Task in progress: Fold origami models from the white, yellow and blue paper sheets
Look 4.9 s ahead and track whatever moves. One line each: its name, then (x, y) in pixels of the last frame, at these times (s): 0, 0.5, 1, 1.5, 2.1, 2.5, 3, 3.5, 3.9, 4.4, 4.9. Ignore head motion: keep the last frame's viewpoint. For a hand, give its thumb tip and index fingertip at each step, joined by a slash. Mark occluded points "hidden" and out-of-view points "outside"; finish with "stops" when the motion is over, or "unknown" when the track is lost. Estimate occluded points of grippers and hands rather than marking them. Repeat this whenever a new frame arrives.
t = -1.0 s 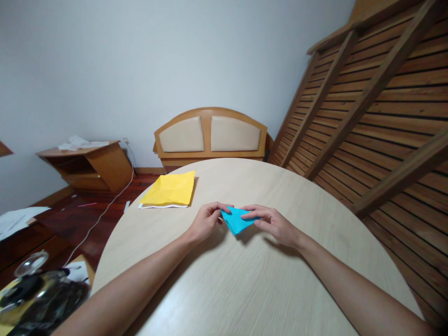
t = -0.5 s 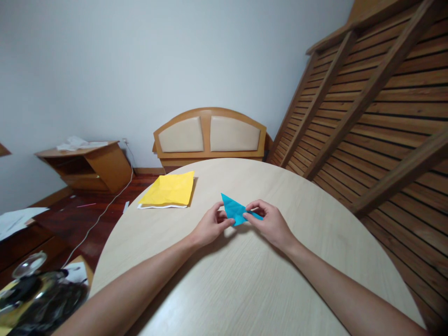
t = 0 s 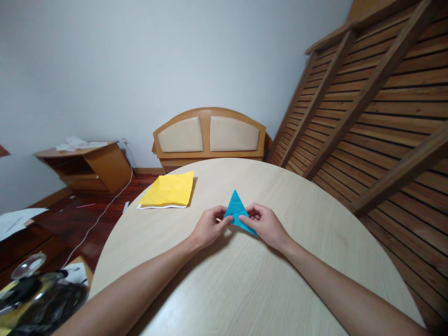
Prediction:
blue folded origami paper: (237, 211) (233, 207) (237, 212) (238, 212) (247, 234) (246, 234) (238, 217) (239, 216) (238, 213) (236, 213) (242, 209)
left hand: (235, 217)/(234, 216) (232, 209)/(230, 213) (239, 217)/(232, 226) (239, 216)/(233, 224) (242, 232)/(233, 244) (241, 229)/(234, 238) (232, 213)/(230, 220) (230, 210)/(229, 216) (229, 215)/(226, 215) (237, 227)/(243, 213) (236, 223)/(239, 207)
right hand: (238, 216)/(239, 216) (242, 211)/(240, 211) (243, 207)/(243, 214) (244, 208)/(245, 216) (244, 215)/(250, 224) (250, 206)/(250, 218) (238, 219)/(240, 222) (240, 218)/(238, 219) (241, 215)/(238, 213) (237, 221)/(235, 207) (238, 220)/(240, 198)

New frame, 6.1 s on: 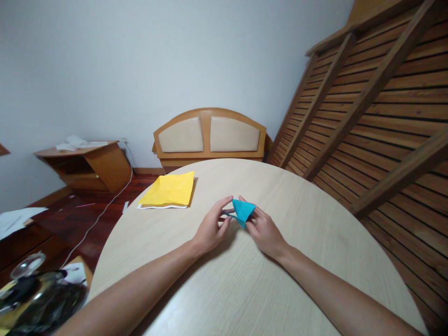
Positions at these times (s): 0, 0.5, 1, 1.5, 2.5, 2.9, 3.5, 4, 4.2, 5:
blue folded origami paper: (243, 211) (244, 219) (244, 213) (247, 218) (247, 226) (242, 215) (242, 216) (243, 218) (243, 218) (241, 214)
left hand: (231, 219)/(234, 199) (230, 214)/(233, 212) (233, 217)/(232, 218) (236, 216)/(232, 220) (239, 223)/(239, 221) (234, 214)/(233, 213) (232, 214)/(234, 211) (231, 215)/(234, 213) (232, 215)/(234, 215) (231, 213)/(233, 220)
right hand: (245, 219)/(236, 197) (250, 221)/(235, 210) (248, 209)/(251, 205) (254, 214)/(251, 217) (250, 216)/(252, 220) (249, 207)/(251, 199) (252, 212)/(245, 207) (250, 214)/(243, 210) (249, 213)/(244, 210) (250, 209)/(241, 205)

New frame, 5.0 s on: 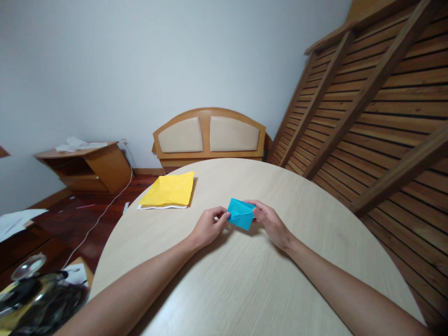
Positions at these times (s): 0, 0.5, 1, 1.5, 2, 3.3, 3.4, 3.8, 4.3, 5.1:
blue folded origami paper: (241, 214) (240, 216) (242, 212) (244, 219) (246, 227) (237, 227) (237, 226) (238, 222) (237, 218) (236, 215)
left hand: (231, 213)/(232, 220) (234, 219)/(232, 224) (232, 215)/(229, 223) (234, 218)/(233, 223) (238, 226)/(237, 229) (236, 217)/(232, 213) (236, 218)/(232, 211) (236, 219)/(235, 220) (234, 221)/(239, 219) (233, 222)/(240, 225)
right hand: (249, 208)/(240, 204) (243, 212)/(241, 207) (248, 204)/(244, 206) (244, 213)/(245, 212) (242, 214)/(243, 222) (239, 224)/(237, 224) (240, 222)/(237, 222) (244, 221)/(240, 220) (242, 222)/(239, 222) (243, 227)/(241, 229)

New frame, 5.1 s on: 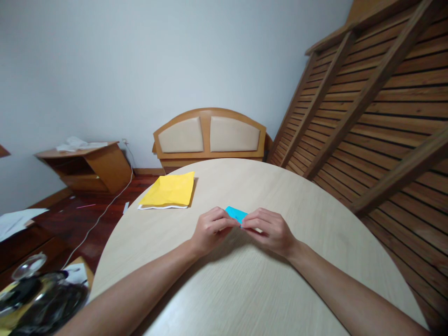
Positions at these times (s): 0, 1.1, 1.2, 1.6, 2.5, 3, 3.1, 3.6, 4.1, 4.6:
blue folded origami paper: (237, 216) (234, 221) (234, 222) (239, 230) (241, 237) (242, 234) (242, 230) (238, 227) (233, 218) (232, 222)
left hand: (234, 222)/(240, 226) (235, 213)/(232, 213) (235, 214)/(232, 214) (239, 220)/(235, 218) (239, 221)/(240, 225) (237, 219)/(237, 223) (235, 216)/(235, 220) (233, 213)/(231, 217) (231, 209)/(225, 213) (232, 216)/(232, 214)
right hand: (243, 228)/(242, 230) (240, 237)/(243, 242) (239, 242)/(241, 243) (243, 215)/(239, 211) (238, 221)/(238, 223) (238, 219)/(236, 218) (239, 218)/(236, 216) (239, 220)/(236, 213) (244, 216)/(236, 210) (243, 220)/(240, 224)

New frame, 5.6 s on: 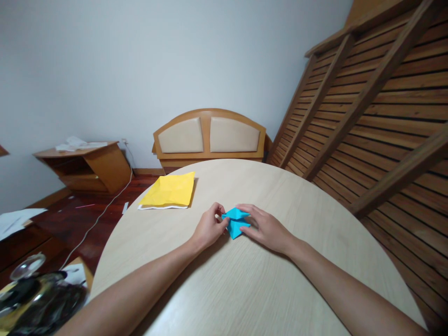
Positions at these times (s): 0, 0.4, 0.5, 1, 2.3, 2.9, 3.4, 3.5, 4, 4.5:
blue folded origami paper: (235, 222) (242, 226) (242, 225) (239, 228) (243, 231) (243, 230) (243, 232) (243, 234) stops
left hand: (231, 219)/(225, 215) (233, 223)/(236, 223) (235, 225)/(237, 227) (241, 237)/(243, 225) (236, 230)/(238, 232) (231, 226)/(237, 215) (234, 229)/(241, 226) stops
right hand: (242, 228)/(234, 211) (247, 223)/(237, 221) (245, 228)/(238, 223) (248, 232)/(238, 233) (247, 229)/(240, 229) (246, 221)/(238, 213) (242, 226)/(238, 219) stops

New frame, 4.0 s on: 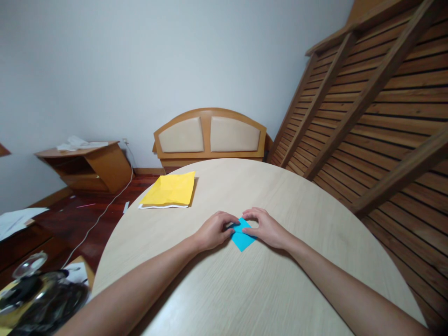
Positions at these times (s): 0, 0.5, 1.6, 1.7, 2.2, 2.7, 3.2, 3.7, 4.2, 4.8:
blue folded origami paper: (242, 235) (243, 234) (241, 229) (241, 229) (241, 223) (250, 228) (246, 212) (243, 208) (239, 210) (238, 231)
left hand: (234, 231)/(241, 225) (232, 230)/(241, 224) (234, 217)/(237, 219) (234, 217)/(238, 219) (233, 213)/(232, 218) (240, 225)/(239, 229) (236, 217)/(235, 218) (236, 215)/(232, 217) (233, 217)/(233, 219) (226, 229)/(235, 227)
right hand: (244, 230)/(241, 221) (241, 222)/(240, 220) (242, 217)/(237, 215) (242, 218)/(237, 217) (243, 216)/(242, 207) (243, 217)/(245, 216) (241, 217)/(245, 209) (242, 216)/(240, 208) (244, 217)/(241, 214) (249, 229)/(243, 233)

